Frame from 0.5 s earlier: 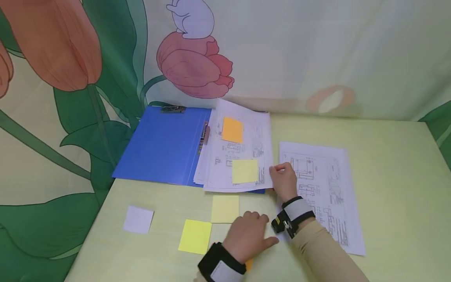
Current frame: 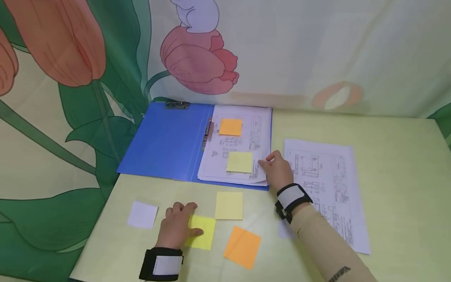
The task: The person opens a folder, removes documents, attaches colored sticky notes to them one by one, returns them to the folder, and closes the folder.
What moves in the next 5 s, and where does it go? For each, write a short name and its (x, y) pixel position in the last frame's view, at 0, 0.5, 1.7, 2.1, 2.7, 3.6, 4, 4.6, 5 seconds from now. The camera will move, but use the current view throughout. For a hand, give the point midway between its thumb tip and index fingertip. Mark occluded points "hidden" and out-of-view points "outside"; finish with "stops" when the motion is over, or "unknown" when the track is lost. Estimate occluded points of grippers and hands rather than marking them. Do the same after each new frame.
bright yellow sticky note pad: (201, 233) (245, 233) (280, 234) (239, 217) (208, 213) stops
bright yellow sticky note: hidden hidden (284, 224) (350, 206) (304, 157) (304, 164) (308, 167) stops
left hand: (198, 211) (233, 210) (275, 221) (234, 203) (286, 176) stops

